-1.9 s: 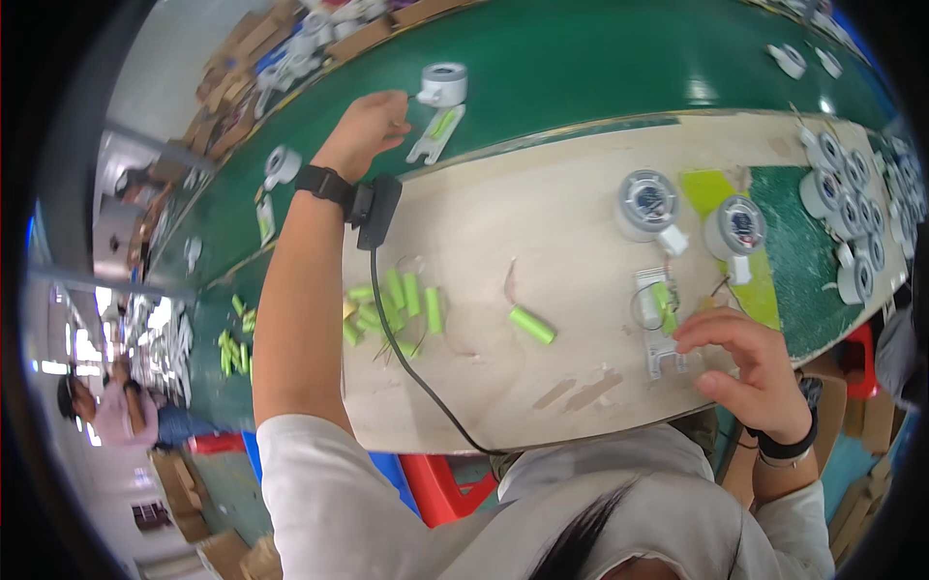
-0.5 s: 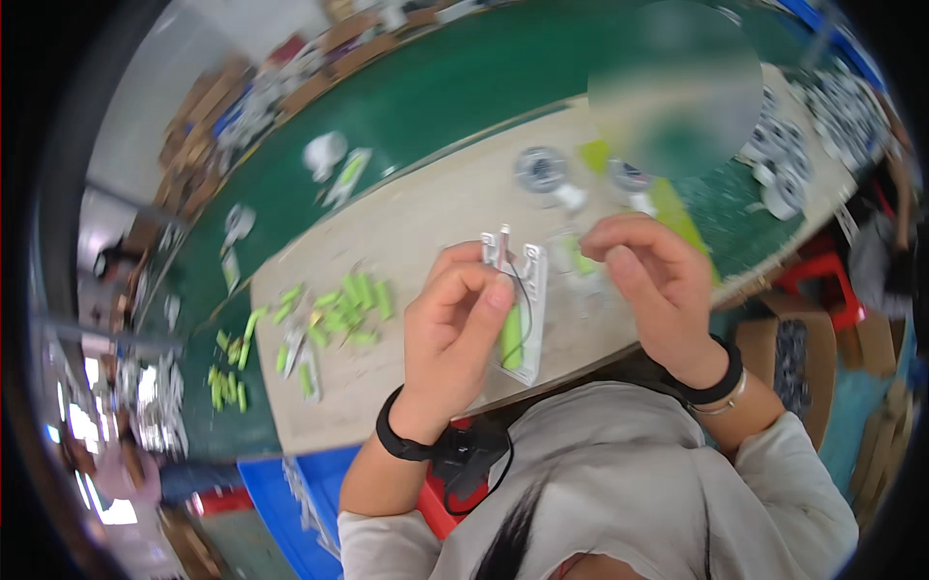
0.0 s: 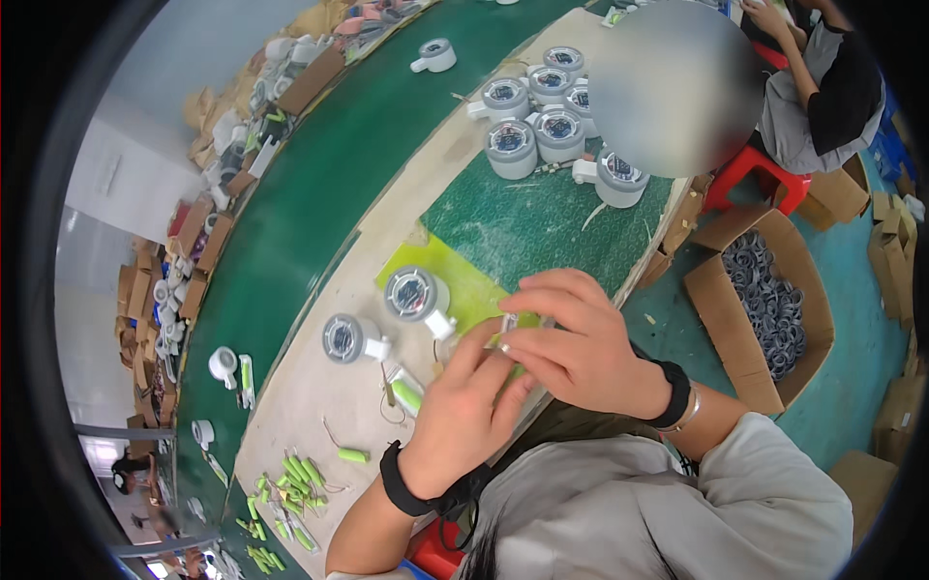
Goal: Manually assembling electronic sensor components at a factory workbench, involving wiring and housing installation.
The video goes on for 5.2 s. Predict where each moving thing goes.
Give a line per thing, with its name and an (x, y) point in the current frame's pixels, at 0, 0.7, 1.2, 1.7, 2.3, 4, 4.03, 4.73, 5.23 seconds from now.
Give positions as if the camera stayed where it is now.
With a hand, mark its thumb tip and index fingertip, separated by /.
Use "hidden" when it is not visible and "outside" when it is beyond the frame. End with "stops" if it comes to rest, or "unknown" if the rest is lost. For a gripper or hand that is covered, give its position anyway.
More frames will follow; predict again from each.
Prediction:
white battery holder with green cell: (515, 348) (555, 328) (551, 318) (540, 299) (560, 318) (540, 291) (531, 286) (382, 346) (279, 522)
white and grey round housing with wired board: (511, 148) (504, 229) (487, 269) (477, 295) (506, 322) (501, 325) (497, 325) (485, 376) (392, 575)
left hand: (519, 380)/(512, 353) (493, 250)/(490, 193) (497, 218)/(500, 205) (490, 220)/(503, 201) (509, 281)/(513, 255) (477, 312)/(476, 266) (473, 309)/(472, 265) (330, 387)/(317, 333) outside/(204, 546)
right hand: (523, 348)/(518, 333) (550, 314)/(547, 307) (559, 308)/(554, 301) (544, 280)/(539, 270) (535, 291)/(536, 282) (520, 288)/(511, 272) (519, 287)/(512, 269) (489, 429)/(494, 336) outside

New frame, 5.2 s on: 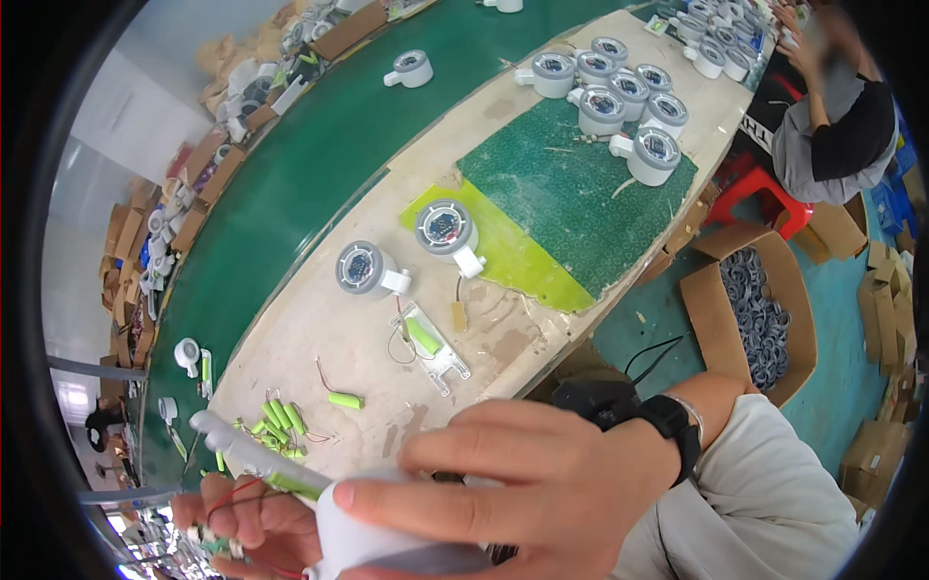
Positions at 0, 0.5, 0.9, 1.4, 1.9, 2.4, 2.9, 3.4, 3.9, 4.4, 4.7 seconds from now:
white battery holder with green cell: (264, 458) (240, 506) (229, 495) (248, 309) (209, 344) stops
white and grey round housing with wired board: (392, 529) (358, 549) (335, 535) (324, 331) (215, 337) stops
white battery holder with green cell: hidden hidden hidden hidden (281, 444) (281, 444) (247, 460) (360, 407) (529, 402) (526, 376) (543, 367)
white and grey round housing with wired board: (412, 68) (412, 68) (412, 68) (412, 68) (412, 68) (412, 68) (412, 68) (412, 68) (412, 68) (327, 132) (361, 400)
left hand: (206, 537)/(170, 481) (206, 525)/(170, 474) (201, 523)/(161, 473) (225, 310)/(224, 289) (178, 339)/(171, 336) (242, 486)/(238, 480) (242, 496)/(239, 493) (325, 453)/(315, 435) (311, 167)/(303, 165) (331, 144)/(316, 106) (350, 421)/(352, 369)
right hand: (378, 545)/(357, 574) outside (343, 562)/(279, 567) (320, 372)/(317, 292) (483, 371)/(466, 344) (448, 398)/(443, 380) (420, 431)/(405, 415) (341, 426)/(308, 426) (501, 356)/(472, 349) (509, 327)/(497, 314) (525, 341)/(514, 336)

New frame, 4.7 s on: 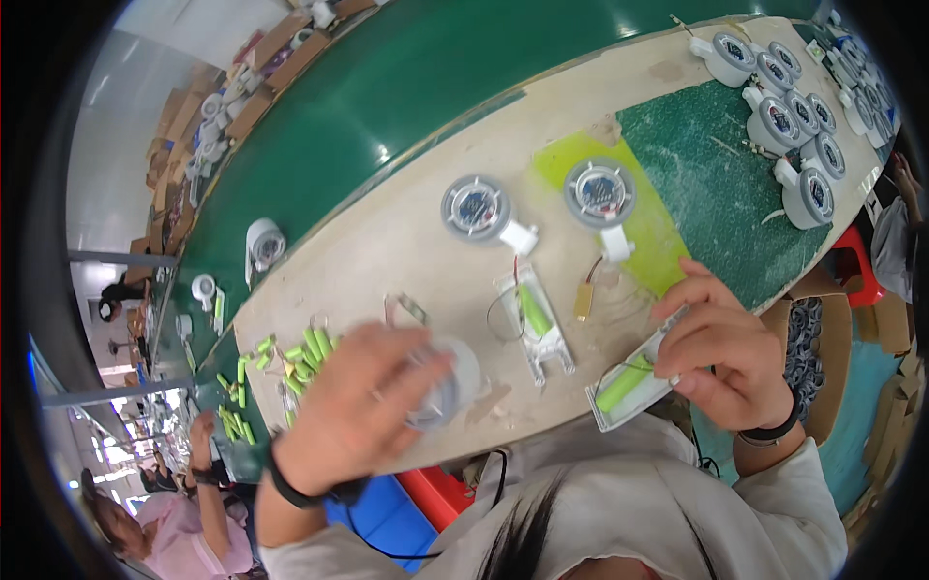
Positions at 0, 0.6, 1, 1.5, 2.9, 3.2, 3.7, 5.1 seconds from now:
white battery holder with green cell: (636, 377) (588, 437) (556, 432) (499, 437) (489, 454) (491, 452) (502, 455) (457, 418)
white and grey round housing with wired board: (438, 383) (448, 405) (442, 427) (458, 441) hidden (470, 419) (471, 423) (508, 434)
left hand: (420, 407)/(443, 355) (434, 358)/(405, 336) (415, 373)/(413, 338) (451, 417)/(454, 399) (449, 450)/(448, 429) (455, 448)/(450, 436) (456, 450)/(449, 446) (367, 450)/(378, 406)
right hand: (668, 383)/(662, 377) (589, 459)/(592, 451) (561, 451)/(568, 441) (500, 429)/(493, 422) (482, 451)/(488, 451) (486, 455)/(490, 459) (483, 470)/(474, 456) (528, 487)/(518, 399)

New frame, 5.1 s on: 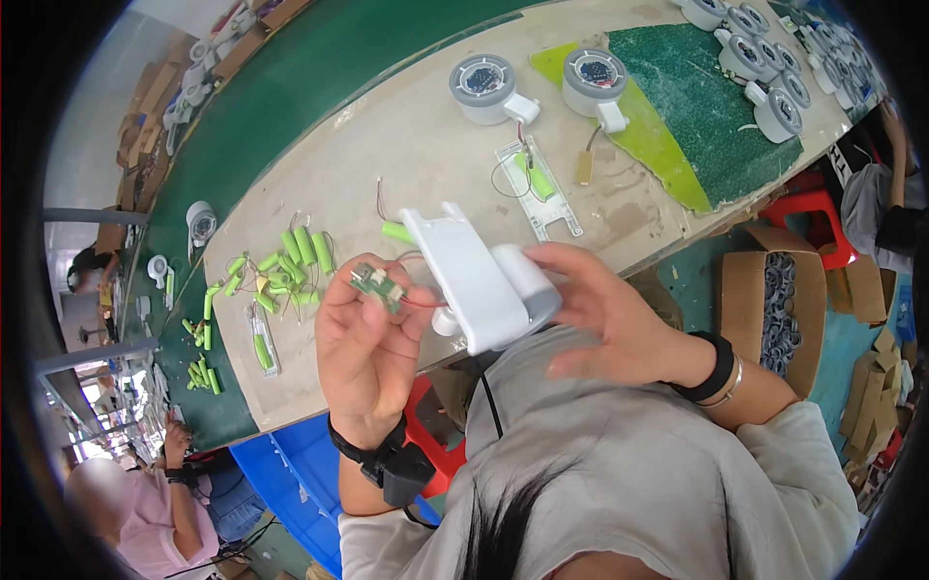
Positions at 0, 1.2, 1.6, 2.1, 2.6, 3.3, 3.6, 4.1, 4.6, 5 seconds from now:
white battery holder with green cell: (464, 278) (223, 394) (158, 376) (219, 186) (267, 81) (274, 116) stops
white and grey round housing with wired board: (525, 287) (375, 464) (287, 424) (308, 297) (293, 96) (255, 142) stops
white and grey round housing with wired board: hidden outside outside outside outside outside outside (454, 220) (465, 270) (526, 248)
white and grey round housing with wired board: (594, 80) (594, 80) (594, 80) (594, 80) (594, 80) (594, 80) (703, 116) (676, 71) stops
left hand: (360, 301)/(377, 255) (165, 458)/(148, 380) (112, 288)/(120, 220) (152, 152)/(166, 120) (246, 79)/(247, 80) outside outside (468, 282)/(472, 188) (439, 301)/(417, 258) (275, 350)/(262, 342)
right hand: (550, 361)/(531, 256) (437, 486)/(358, 502) (360, 477)/(220, 473) (380, 249)/(351, 89) (520, 123)/(481, 76) (656, 79)/(644, 27) (691, 146)/(673, 75) (559, 180)/(537, 108) (505, 310)/(486, 221) (576, 280)/(532, 221)

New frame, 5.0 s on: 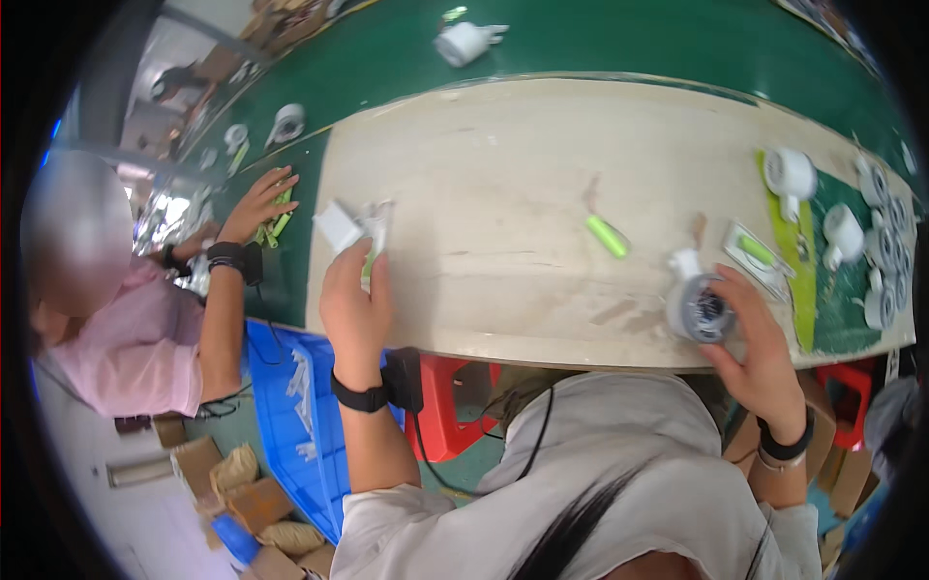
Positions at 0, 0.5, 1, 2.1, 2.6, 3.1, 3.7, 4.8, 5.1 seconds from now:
white battery holder with green cell: (376, 239) (376, 239) (376, 239) (376, 239) (376, 239) (376, 239) (376, 239) (376, 239) (396, 243)
blue plastic bin of white parts: (305, 413) (305, 413) (305, 413) (338, 459) (319, 425) (324, 405) (344, 404) stops
left hand: (385, 259)/(373, 243) (369, 251)/(358, 251) (375, 422)/(357, 417) (373, 415)/(375, 431) (352, 354)/(336, 362) (332, 327)/(338, 340) (306, 307)/(289, 299) (383, 254)/(367, 243) (405, 261)/(383, 246)
right hand: (711, 351)/(716, 289) (716, 332)/(725, 263) (741, 335)/(745, 287) (726, 319)/(721, 296) (721, 304)/(713, 285) (730, 317)/(727, 288) (726, 332)/(727, 302) (710, 382)/(722, 357) (685, 405)/(693, 379)

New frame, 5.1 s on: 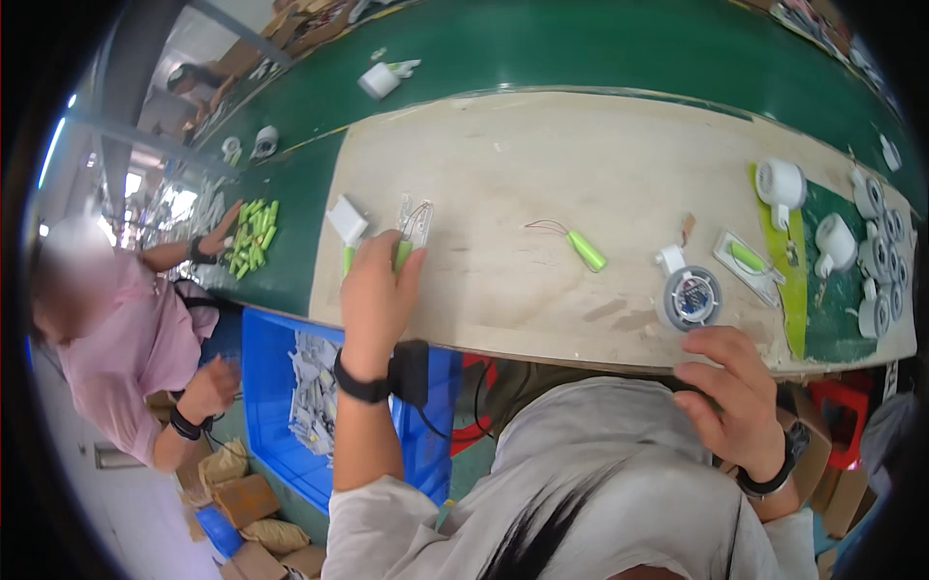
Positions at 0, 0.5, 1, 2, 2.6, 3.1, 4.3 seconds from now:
white and grey round housing with wired board: (690, 297) (690, 297) (690, 297) (673, 328) (682, 341) (675, 343) (695, 335)
white battery holder with green cell: (411, 236) (609, 320) (745, 376) (731, 267) (715, 296) (701, 318) (695, 275)
left hand: (418, 253)/(398, 239) (609, 347)/(600, 308) (696, 238)/(671, 205) (658, 246)/(661, 220) (678, 272)/(682, 240) (668, 290)/(675, 268) (661, 253)/(664, 223)
right hand: (681, 397)/(688, 369) (645, 330)/(657, 292) (744, 391)/(746, 369) (739, 253)/(736, 253) (704, 284)/(698, 280) (700, 299)/(701, 294) (689, 382)/(707, 336)

